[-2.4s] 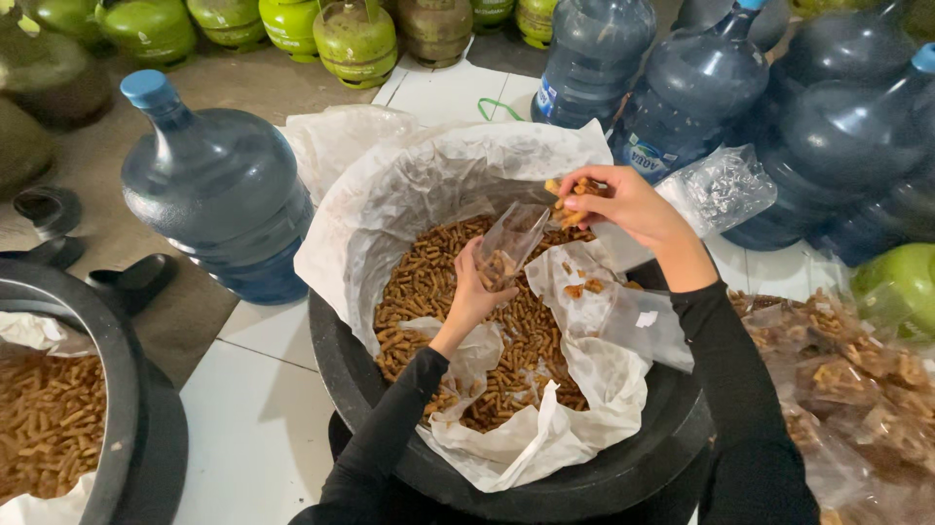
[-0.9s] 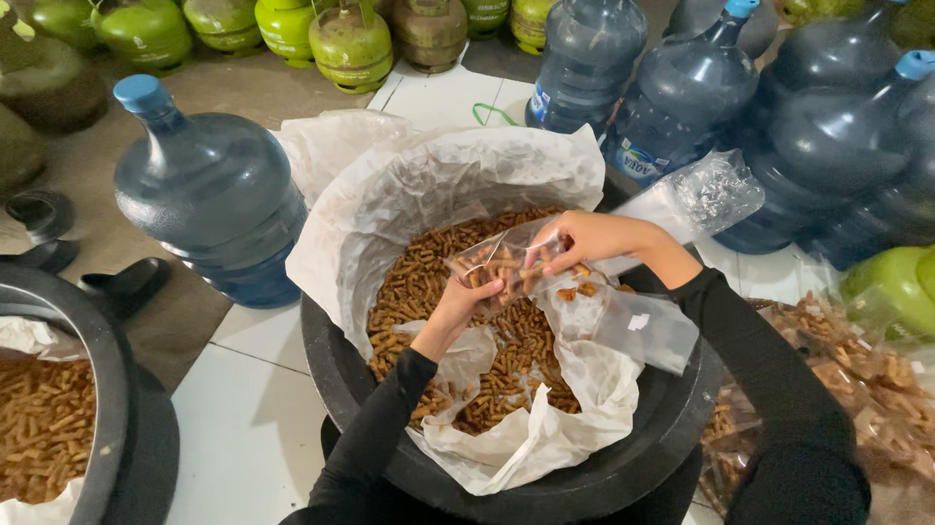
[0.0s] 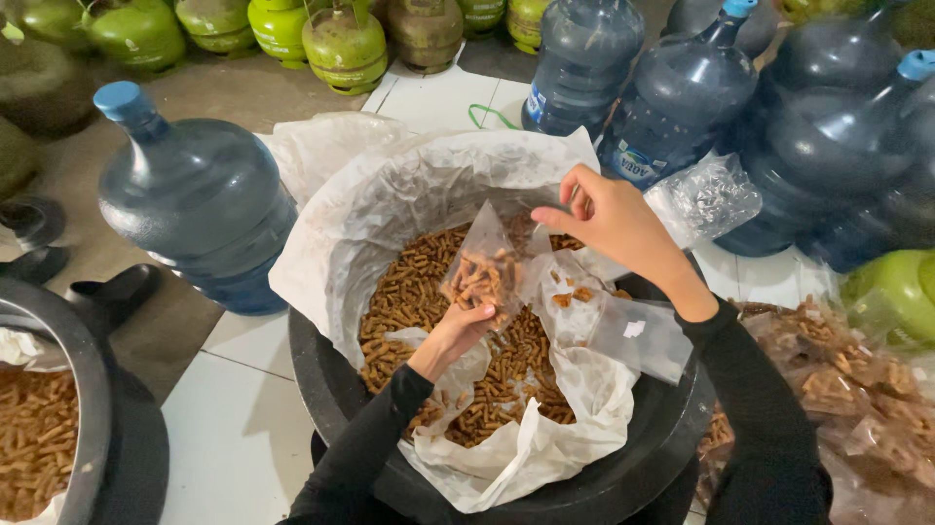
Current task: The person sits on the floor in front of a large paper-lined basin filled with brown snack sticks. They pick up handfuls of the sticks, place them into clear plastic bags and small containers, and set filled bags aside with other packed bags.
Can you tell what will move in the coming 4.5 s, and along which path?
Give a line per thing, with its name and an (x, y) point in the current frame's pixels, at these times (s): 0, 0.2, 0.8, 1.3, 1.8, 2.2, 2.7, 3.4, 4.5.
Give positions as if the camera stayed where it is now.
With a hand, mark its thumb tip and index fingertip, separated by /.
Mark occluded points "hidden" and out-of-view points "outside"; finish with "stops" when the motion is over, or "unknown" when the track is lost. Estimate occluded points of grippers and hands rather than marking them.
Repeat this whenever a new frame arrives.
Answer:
clear plastic snack bag: (485, 268) (493, 284) (700, 354) (913, 373) (801, 490) (761, 499) (769, 489) stops
clear plastic snack bag: hidden hidden hidden hidden hidden hidden hidden (679, 338) (554, 343)
left hand: (492, 307)/(496, 281) (502, 320)/(504, 292) (544, 350)/(549, 342) (535, 342)/(537, 336) (532, 347)/(532, 341) (536, 353)/(535, 347) (565, 366)/(567, 349) (707, 329)/(706, 319) (527, 319)/(516, 316)
right hand: (543, 219)/(568, 213) (557, 245)/(574, 259) (785, 308)/(786, 315) outside (896, 466)/(902, 488) (838, 495)/(838, 511) (851, 488)/(862, 508) (677, 403)/(678, 409) (583, 321)/(584, 300)

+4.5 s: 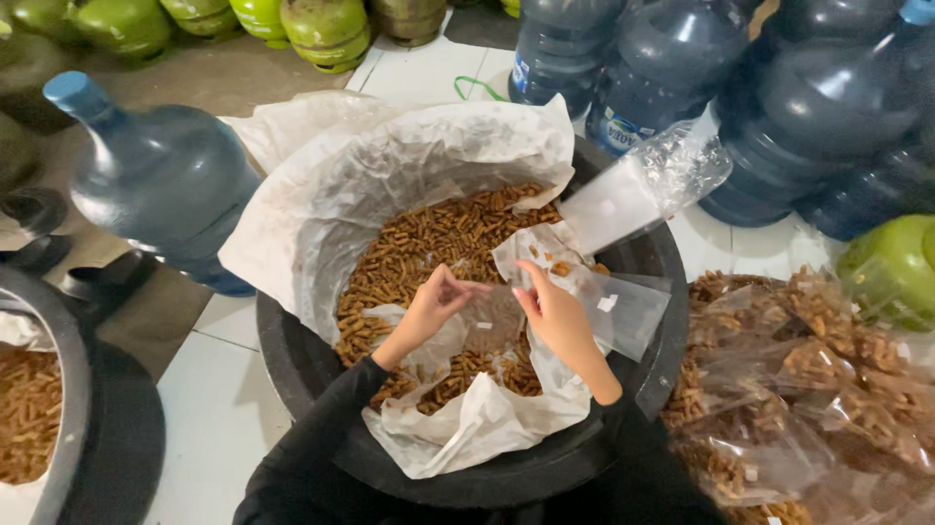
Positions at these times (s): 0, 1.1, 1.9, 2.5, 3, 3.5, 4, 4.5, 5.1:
clear plastic snack bag: (492, 315) (468, 324) (470, 321) (466, 327) (462, 312) (449, 301) (455, 290) (477, 312) (494, 326)
left hand: (467, 292)/(456, 289) (468, 292)/(481, 292) (455, 294)/(464, 291) (456, 304)/(457, 292) (483, 353)/(500, 332) (462, 325)/(480, 312) (477, 365)/(496, 315) (463, 330)/(484, 297) (485, 340)/(489, 298)
right hand: (519, 292)/(522, 271) (477, 295)/(482, 293) (483, 292)/(494, 294) (482, 315)/(471, 306) (479, 341)/(469, 327) (474, 330)/(468, 318) (459, 320)/(459, 276) (454, 328)/(450, 312) (486, 328)/(486, 312)

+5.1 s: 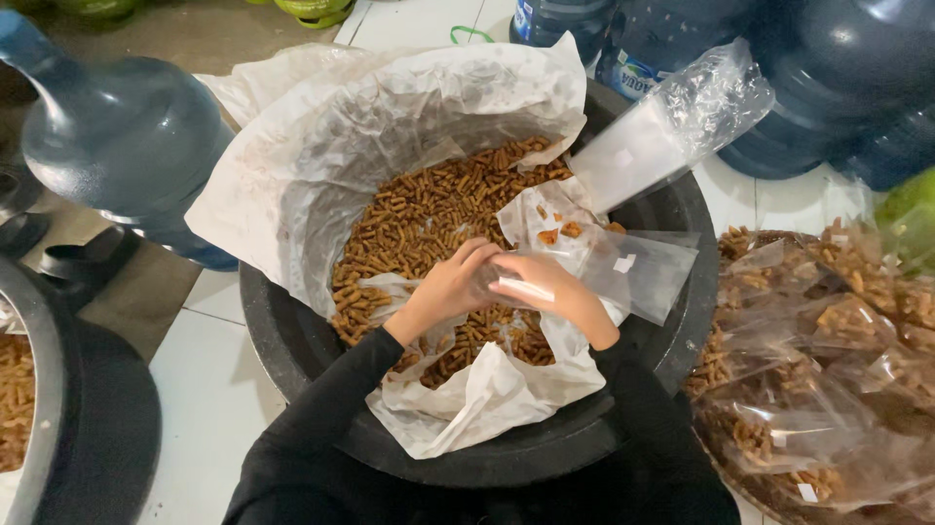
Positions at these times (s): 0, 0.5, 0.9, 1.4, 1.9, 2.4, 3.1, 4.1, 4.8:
clear plastic snack bag: (504, 284) (438, 184) (407, 178) (420, 201) (387, 177) (418, 184) (466, 226) (451, 222) (462, 240)
handful of brown snack sticks: hidden hidden hidden hidden hidden (466, 318) (506, 169) (476, 180) (457, 240)
left hand: (495, 301)/(498, 253) (433, 223)/(408, 181) (420, 215)/(384, 168) (428, 222)/(386, 165) (410, 215)/(369, 165) (424, 228)/(383, 175) (454, 277)/(437, 213) (463, 266)/(435, 214) (470, 277)/(451, 215)
right hand: (496, 287)/(495, 270) (535, 139)/(526, 139) (468, 305)/(462, 252) (453, 330)/(442, 280) (456, 336)/(443, 312) (467, 335)/(457, 327) (492, 185)/(493, 164) (458, 204)/(465, 189) (479, 242)/(463, 237)

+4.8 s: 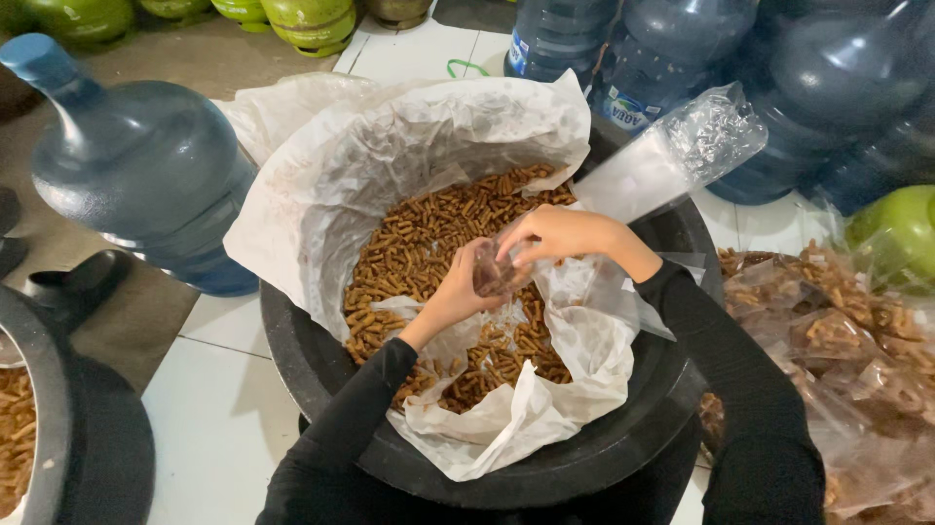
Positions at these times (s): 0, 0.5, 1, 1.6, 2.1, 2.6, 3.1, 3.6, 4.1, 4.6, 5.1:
clear plastic snack bag: (501, 262) (435, 199) (413, 181) (418, 180) (422, 183) (426, 187) (450, 201) (473, 238) (492, 252) (498, 240) (505, 248)
handful of brown snack sticks: hidden hidden hidden hidden hidden hidden (491, 224) (497, 211) (488, 259) (506, 247) hidden
left hand: (505, 299)/(486, 239) (464, 243)/(431, 205) (445, 226)/(405, 187) (449, 223)/(406, 185) (450, 225)/(410, 186) (453, 231)/(408, 191) (456, 246)/(417, 201) (479, 271)/(448, 220) (470, 270)/(440, 213) (483, 263)/(480, 246) (481, 270)/(478, 237)
right hand: (523, 265)/(505, 260) (526, 163)/(532, 138) (439, 264)/(419, 234) (409, 294)/(395, 272) (403, 289)/(390, 272) (403, 272)/(398, 248) (477, 223)/(474, 218) (507, 226)/(495, 219) (512, 257)/(495, 247) (538, 250)/(500, 222) (557, 251)/(515, 207)

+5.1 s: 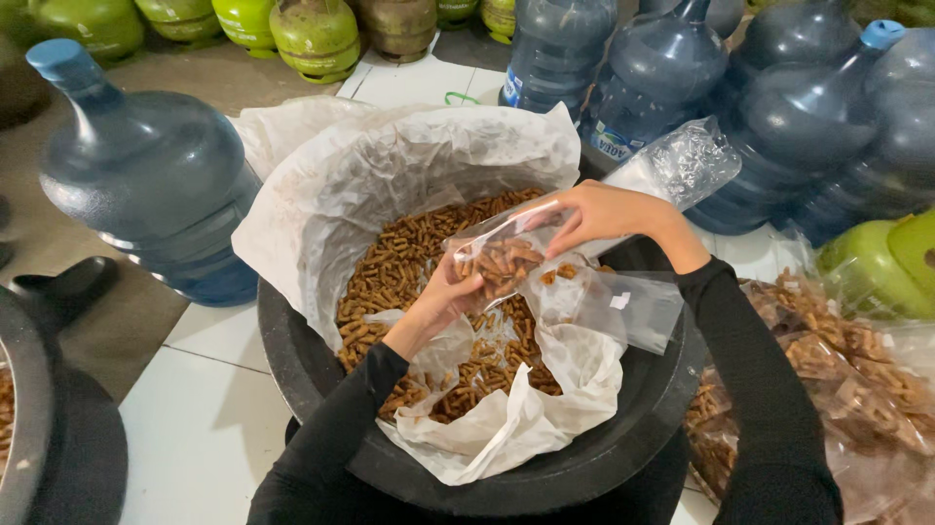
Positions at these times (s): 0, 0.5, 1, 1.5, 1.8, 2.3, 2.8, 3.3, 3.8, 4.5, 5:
clear plastic snack bag: (503, 254) (483, 220) (458, 206) (457, 201) (459, 205) (453, 207) (467, 216) (595, 300) (908, 260) (892, 338) (889, 303)
few brown snack sticks: hidden hidden hidden (480, 356) (528, 191) (497, 169) hidden hidden hidden hidden hidden
left hand: (479, 275)/(475, 247) (448, 250)/(459, 239) (442, 246)/(451, 235) (444, 248)/(448, 234) (449, 251)/(452, 237) (449, 251)/(451, 234) (460, 262)/(468, 244) (516, 361)/(528, 340) (503, 301)/(506, 294) (497, 303)/(499, 296) (611, 291)/(615, 268)
right hand: (552, 254)/(513, 214) (586, 154)/(581, 161) (500, 417)/(490, 406) (477, 370)/(469, 365) (532, 181)/(523, 171) (482, 152)/(474, 143) (482, 144)/(505, 130) (650, 264)/(658, 271) outside (922, 337)/(921, 338) (687, 327)/(689, 327)

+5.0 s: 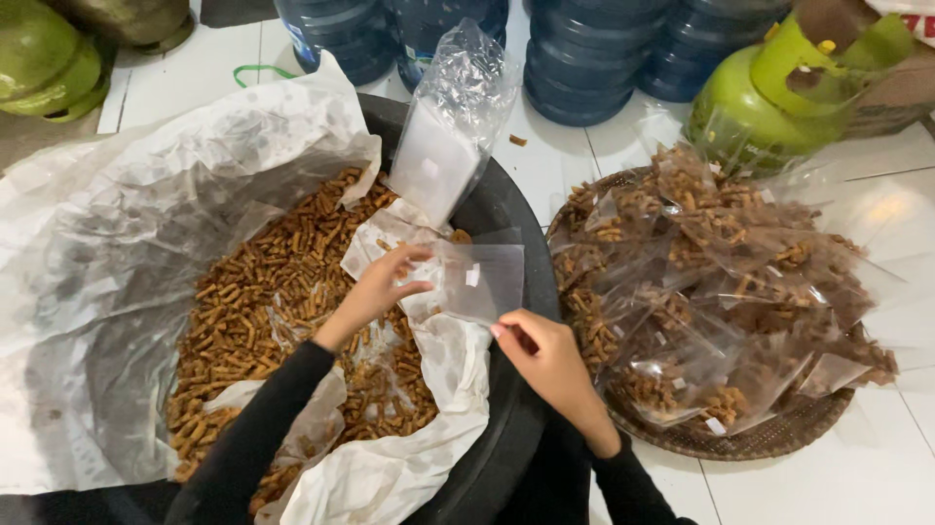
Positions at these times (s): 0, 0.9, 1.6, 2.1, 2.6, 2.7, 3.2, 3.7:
clear plastic bag: (475, 281) (422, 261) (277, 365) (305, 387) (301, 384) (302, 390) stops
left hand: (430, 288)/(429, 256) (400, 246)/(412, 226) (242, 351)/(255, 335) (277, 357)/(283, 351) (269, 351)/(282, 342) (271, 350)/(292, 341) (282, 353)/(293, 351) (282, 350)/(303, 342)
right hand: (495, 330)/(501, 326) (481, 334)/(490, 330) (282, 317)/(301, 308) (309, 345)/(329, 333) (303, 341)/(318, 332) (299, 345)/(314, 335) (302, 353)/(319, 344) (295, 351)/(310, 338)

